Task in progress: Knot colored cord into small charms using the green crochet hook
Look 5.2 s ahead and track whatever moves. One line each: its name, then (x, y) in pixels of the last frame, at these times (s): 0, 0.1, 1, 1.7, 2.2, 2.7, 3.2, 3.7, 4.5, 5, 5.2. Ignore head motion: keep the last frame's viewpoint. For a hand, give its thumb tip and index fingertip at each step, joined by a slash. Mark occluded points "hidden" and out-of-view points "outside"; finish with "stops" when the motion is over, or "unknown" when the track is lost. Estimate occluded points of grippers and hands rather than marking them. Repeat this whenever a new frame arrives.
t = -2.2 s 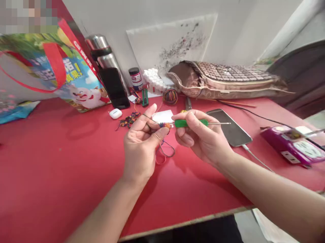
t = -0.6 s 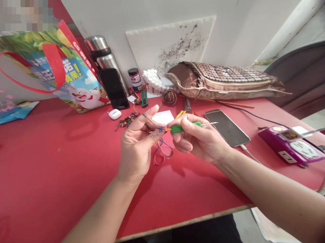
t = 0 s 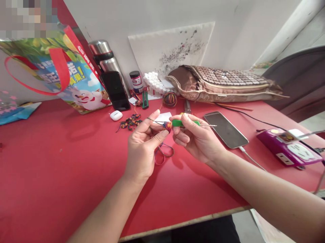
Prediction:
green-handled crochet hook: (184, 124) (185, 122) (181, 127) (182, 127) (182, 127) (183, 132) (183, 138) (184, 134) (188, 130) stops
multicolored cord charm in progress: (167, 126) (167, 126) (162, 129) (163, 129) (162, 129) (164, 129) (165, 129) (161, 129) (157, 127) stops
left hand: (170, 130)/(161, 114) (167, 130)/(161, 115) (170, 128)/(157, 109) (172, 130)/(157, 109) (167, 127)/(152, 106) (173, 128)/(156, 109) (174, 128)/(160, 110) (166, 128)/(154, 109) (161, 125)/(151, 107) stops
right hand: (181, 113)/(173, 120) (181, 111)/(174, 119) (176, 118)/(168, 125) (178, 119)/(169, 124) (180, 114)/(167, 124) (179, 124)/(166, 127) (174, 137)/(165, 126) (180, 128)/(165, 127) (183, 123)/(168, 126) stops

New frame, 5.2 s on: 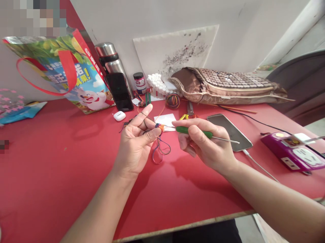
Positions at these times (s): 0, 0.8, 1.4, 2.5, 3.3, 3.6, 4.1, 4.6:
green-handled crochet hook: (193, 132) (193, 132) (195, 132) (192, 129) (188, 126) (192, 126) (189, 129) (190, 132)
multicolored cord charm in progress: (159, 128) (156, 129) (154, 133) (159, 135) (165, 127) (167, 132) (164, 135) (166, 137)
left hand: (165, 128)/(155, 108) (164, 128)/(154, 107) (158, 132)/(161, 112) (166, 134)/(166, 112) (170, 126)/(161, 109) (174, 129)/(163, 111) (175, 129)/(163, 113) (174, 133)/(165, 111)
right hand: (188, 125)/(174, 130) (187, 127)/(174, 125) (189, 122)/(175, 130) (189, 118)/(181, 133) (184, 113)/(173, 125) (189, 109)/(177, 126) (188, 115)/(173, 128) (188, 123)/(171, 131)

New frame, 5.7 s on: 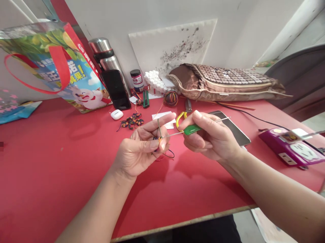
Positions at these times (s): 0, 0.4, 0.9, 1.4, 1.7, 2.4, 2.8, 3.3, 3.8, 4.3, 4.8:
green-handled crochet hook: (195, 128) (190, 126) (187, 125) (187, 131) (187, 133) (200, 125) (201, 127) (189, 126) (190, 128) (194, 126) (199, 124)
multicolored cord charm in progress: (158, 141) (166, 132) (168, 130) (166, 132) (166, 135) (159, 140) (160, 148) (171, 135) (167, 134) (161, 136) (161, 141)
left hand: (165, 144)/(175, 116) (177, 132)/(168, 110) (172, 129)/(166, 111) (172, 124)/(161, 110) (173, 129)/(166, 113) (165, 136)/(167, 115) (167, 145)/(181, 125) (178, 132)/(169, 116) (174, 126)/(164, 115) (168, 131)/(161, 115) (166, 137)/(171, 121)
right hand: (192, 110)/(181, 132) (187, 111)/(176, 126) (184, 110)/(177, 124) (182, 120)/(170, 125) (184, 125)/(170, 130) (202, 100)/(181, 127) (200, 99)/(187, 131) (190, 106)/(176, 125) (185, 115)/(172, 127) (193, 108)/(175, 126) (204, 95)/(186, 129)

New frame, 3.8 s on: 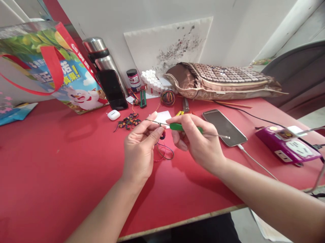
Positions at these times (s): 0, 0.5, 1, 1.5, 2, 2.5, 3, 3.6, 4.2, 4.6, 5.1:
green-handled crochet hook: (185, 128) (188, 126) (193, 124) (193, 124) (186, 126) (181, 135) (191, 125) (194, 125) (194, 126) (194, 126) (184, 122)
multicolored cord charm in progress: (162, 134) (156, 137) (156, 142) (154, 144) (162, 137) (165, 137) (153, 141) (154, 145) (154, 145) (152, 145) (165, 133)
left hand: (169, 127)/(159, 115) (163, 131)/(156, 116) (160, 138)/(166, 122) (161, 139)/(170, 125) (168, 131)/(160, 118) (173, 129)/(163, 131) (158, 135)/(159, 116) (157, 144)/(169, 123) (158, 144)/(169, 124) (156, 143)/(169, 124) (172, 132)/(165, 119)
right hand: (179, 115)/(167, 128) (186, 108)/(170, 127) (196, 94)/(181, 129) (196, 93)/(183, 131) (188, 106)/(171, 127) (176, 126)/(165, 131) (192, 103)/(174, 127) (191, 96)/(182, 130) (189, 102)/(180, 129) (190, 98)/(180, 128) (182, 103)/(170, 121)

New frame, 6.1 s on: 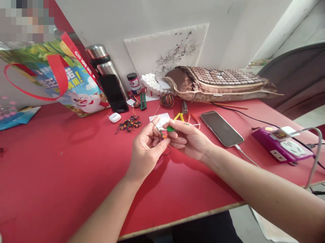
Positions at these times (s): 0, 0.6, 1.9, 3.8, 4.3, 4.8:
green-handled crochet hook: (176, 128) (167, 130) (157, 134) (165, 136) (166, 135) (157, 124)
multicolored cord charm in progress: (164, 136) (152, 138) (147, 142) (154, 141) (153, 140) (144, 130)
left hand: (174, 138)/(165, 117) (155, 131)/(157, 135) (149, 124)/(156, 130) (157, 119)/(160, 132) (156, 119)/(160, 131) (146, 108)/(153, 120)
right hand: (167, 121)/(165, 128) (162, 118)/(162, 138) (159, 149)/(156, 152) unknown

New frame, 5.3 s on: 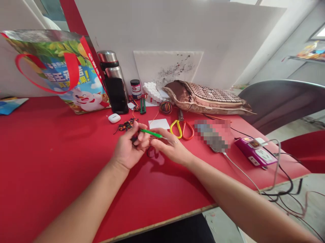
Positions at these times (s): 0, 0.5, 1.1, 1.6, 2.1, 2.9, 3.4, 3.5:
green-handled crochet hook: (151, 134) (167, 141) (172, 139) (172, 140) (191, 126) (177, 134) stops
multicolored cord charm in progress: (135, 139) (148, 142) (154, 137) (154, 142) (173, 130) (161, 142) stops
left hand: (135, 123)/(144, 128) (155, 126)/(158, 139) (165, 140)/(163, 139) (169, 147)/(167, 132) (123, 115)/(126, 120) (161, 142)/(162, 146) (164, 140)/(166, 144) (160, 137)/(164, 139)
right hand: (147, 140)/(148, 137) (156, 139)/(154, 128) (159, 137)/(155, 131) (156, 142)/(154, 141) (172, 124)/(176, 122) (161, 137)/(163, 134) stops

